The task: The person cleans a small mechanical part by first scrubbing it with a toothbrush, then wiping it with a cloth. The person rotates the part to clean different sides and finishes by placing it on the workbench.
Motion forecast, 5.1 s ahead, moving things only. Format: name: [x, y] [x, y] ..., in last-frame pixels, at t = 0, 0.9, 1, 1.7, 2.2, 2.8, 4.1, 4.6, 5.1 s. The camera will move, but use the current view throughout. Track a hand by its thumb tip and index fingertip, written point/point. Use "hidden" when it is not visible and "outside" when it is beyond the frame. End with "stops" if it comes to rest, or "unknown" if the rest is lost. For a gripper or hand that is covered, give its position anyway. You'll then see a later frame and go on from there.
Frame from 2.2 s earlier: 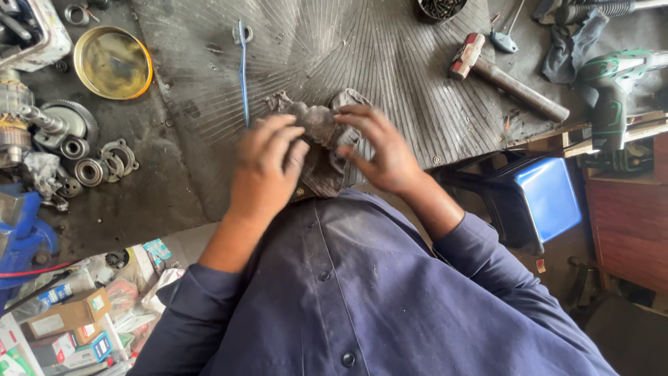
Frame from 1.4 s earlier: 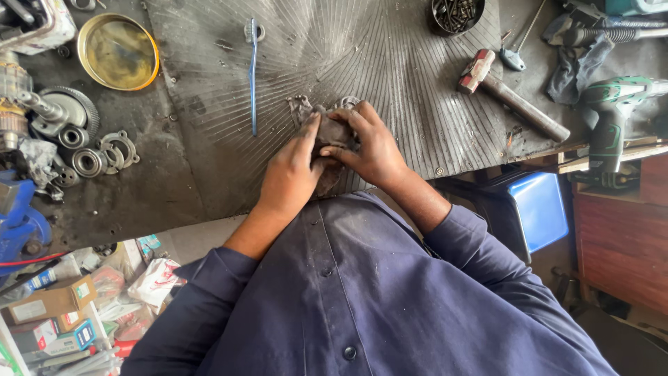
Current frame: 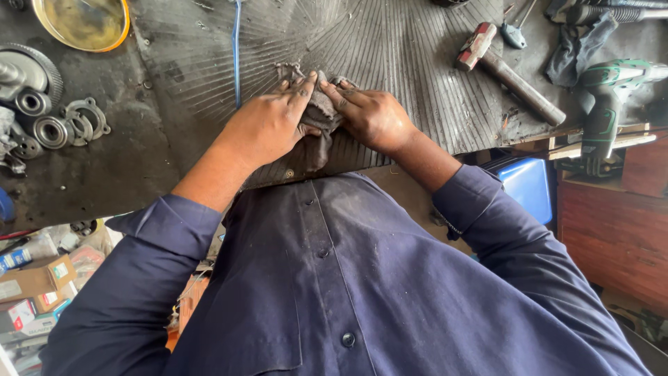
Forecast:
grey cloth rag: [318, 113] [317, 116] [320, 118] [319, 119] [313, 111] [313, 112] [298, 77] [256, 118] [284, 130]
yellow plastic part with square metal flange: hidden hidden hidden hidden hidden [313, 94] [336, 117] [318, 107] hidden
left hand: [311, 126]/[312, 71] [291, 118]/[300, 103] [298, 131]/[305, 98] [293, 118]/[302, 98] [295, 112]/[307, 85] [288, 103]/[296, 94] [325, 126]/[331, 88] [230, 124]/[246, 118] [303, 168]/[279, 121]
right hand: [338, 123]/[320, 81] [349, 123]/[340, 104] [340, 138]/[332, 98] [341, 128]/[330, 95] [338, 121]/[320, 91] [347, 104]/[335, 95] [323, 128]/[336, 96] [320, 134]/[341, 88] [309, 134]/[312, 95]

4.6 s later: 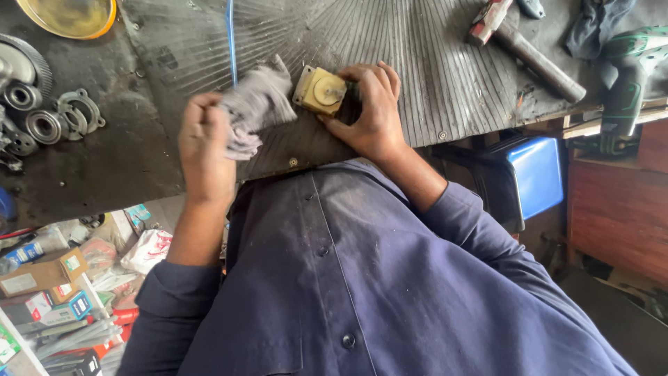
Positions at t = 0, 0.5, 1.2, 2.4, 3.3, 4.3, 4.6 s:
grey cloth rag: [256, 104] [286, 116] [227, 120] [196, 161] [181, 194] [164, 190] [166, 200]
yellow plastic part with square metal flange: [320, 91] hidden hidden hidden [216, 187] [201, 200] [231, 173]
left hand: [228, 112]/[245, 105] [307, 156]/[280, 107] [216, 104]/[222, 87] [189, 161]/[199, 139] [202, 211]/[190, 169] [135, 192]/[170, 188] [99, 183]/[159, 167]
right hand: [324, 119]/[345, 69] [312, 120]/[314, 78] [243, 135]/[265, 79] [228, 202]/[248, 146] [231, 210]/[231, 151] [217, 225]/[218, 181] [239, 219]/[244, 129]

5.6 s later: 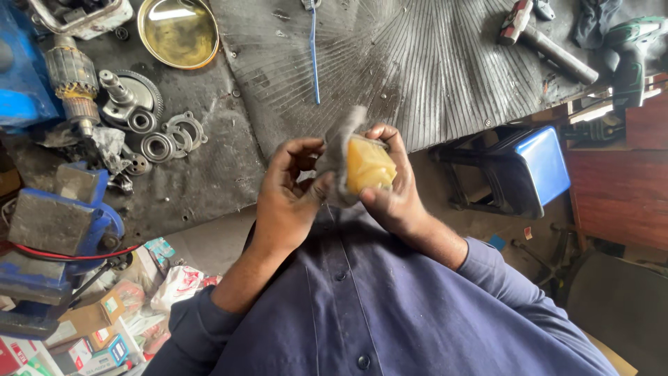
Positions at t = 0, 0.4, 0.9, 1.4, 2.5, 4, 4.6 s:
grey cloth rag: [336, 157] [328, 180] [172, 121] [382, 146] [362, 151] [371, 129] [362, 127]
yellow plastic part with square metal flange: [367, 166] [364, 191] [358, 177] hidden [369, 131] hidden [400, 132]
left hand: [335, 176]/[328, 150] [324, 185]/[321, 172] [179, 132]/[180, 100] [360, 165]/[368, 150] [353, 160]/[357, 138] [368, 129]/[354, 131] [355, 130]/[348, 127]
right hand: [361, 198]/[369, 137] [356, 236]/[361, 147] [353, 211]/[342, 152] [359, 183]/[361, 132] [345, 147]/[373, 99] [347, 161]/[360, 111] [377, 149]/[401, 105]

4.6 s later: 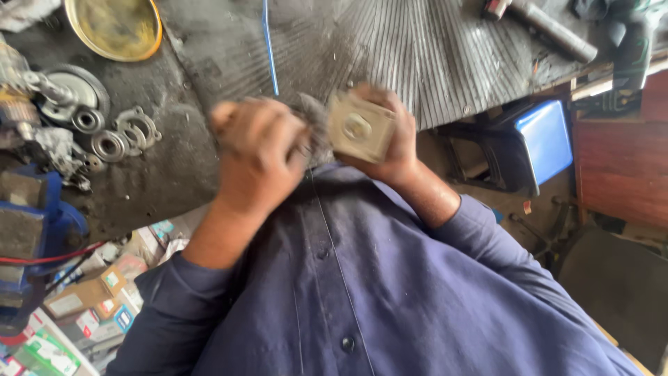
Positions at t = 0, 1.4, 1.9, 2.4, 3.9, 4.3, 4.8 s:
grey cloth rag: [311, 127] [317, 10] [362, 135] [281, 149] [261, 171] [267, 154] [264, 131]
yellow plastic part with square metal flange: [360, 128] [364, 106] [338, 107] [299, 147] [313, 125] stops
left hand: [305, 131]/[295, 130] outside [349, 148]/[363, 131] [281, 167]/[276, 148] [264, 169]/[259, 153] [273, 153]/[267, 141] [270, 141]/[259, 118]
right hand: [336, 146]/[361, 98] [344, 135]/[356, 81] [326, 135]/[327, 87] [279, 168]/[279, 108] [332, 107]/[315, 99] [341, 124]/[340, 111] [343, 127]/[296, 103]

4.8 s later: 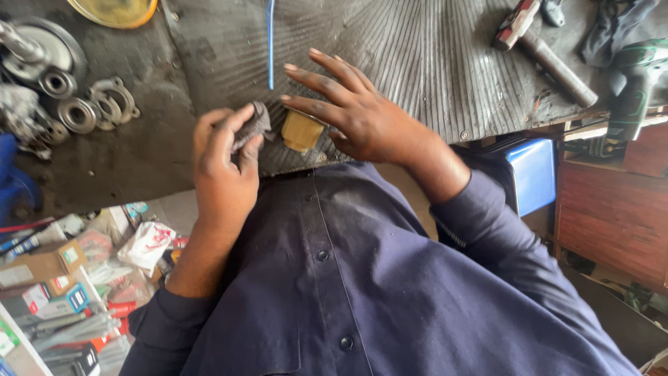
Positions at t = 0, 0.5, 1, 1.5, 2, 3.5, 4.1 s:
grey cloth rag: [253, 125] [252, 132] [282, 112] [287, 118] [266, 86] [267, 122] [297, 142]
yellow plastic part with square metal flange: [303, 128] [301, 107] [302, 106] [298, 107] [302, 115] [308, 130] [305, 132]
left hand: [257, 137]/[248, 110] [257, 142]/[245, 124] [288, 119]/[288, 102] [293, 137]/[300, 121] [266, 75]/[261, 61] [264, 124]/[267, 108] [295, 159]/[299, 135]
right hand: [337, 134]/[291, 101] [314, 130]/[304, 89] [314, 129]/[308, 98] [315, 130]/[307, 102] [311, 139]/[324, 66] [315, 151]/[319, 104] [320, 151]/[316, 110]

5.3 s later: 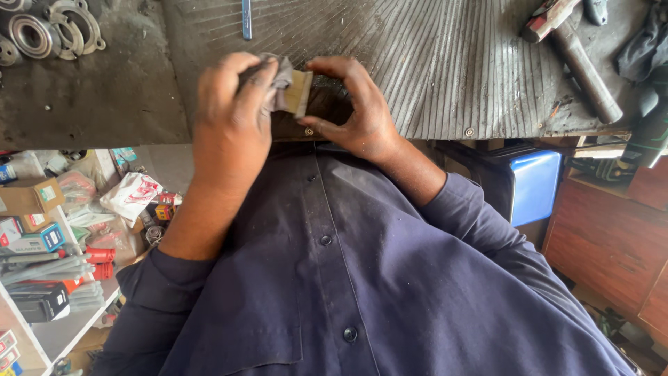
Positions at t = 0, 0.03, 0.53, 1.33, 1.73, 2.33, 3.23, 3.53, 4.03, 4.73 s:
grey cloth rag: [269, 79] [268, 76] [268, 83] [261, 48] [240, 57] [203, 72] [203, 72] [203, 72] [203, 72] [274, 103]
yellow plastic part with square metal flange: [294, 92] [289, 92] [294, 95] [288, 96] [271, 82] [141, 103] [134, 6] [102, 22] [73, 5] [92, 24]
left hand: [268, 97]/[273, 60] [264, 96]/[270, 57] [269, 115]/[280, 74] [246, 52]/[250, 32] [249, 121]/[213, 51] [151, 125]/[98, 69] [133, 38]/[110, 21] [136, 58]/[105, 30] [140, 75]/[110, 38] [265, 96]/[277, 75]
right hand: [302, 123]/[317, 59] [302, 122]/[314, 63] [296, 126]/[303, 57] [304, 123]/[307, 64] [286, 116]/[295, 43] [177, 118]/[185, 64] [171, 67]/[175, 11] [162, 89]/[157, 16] [235, 95]/[235, 51] [325, 135]/[338, 134]

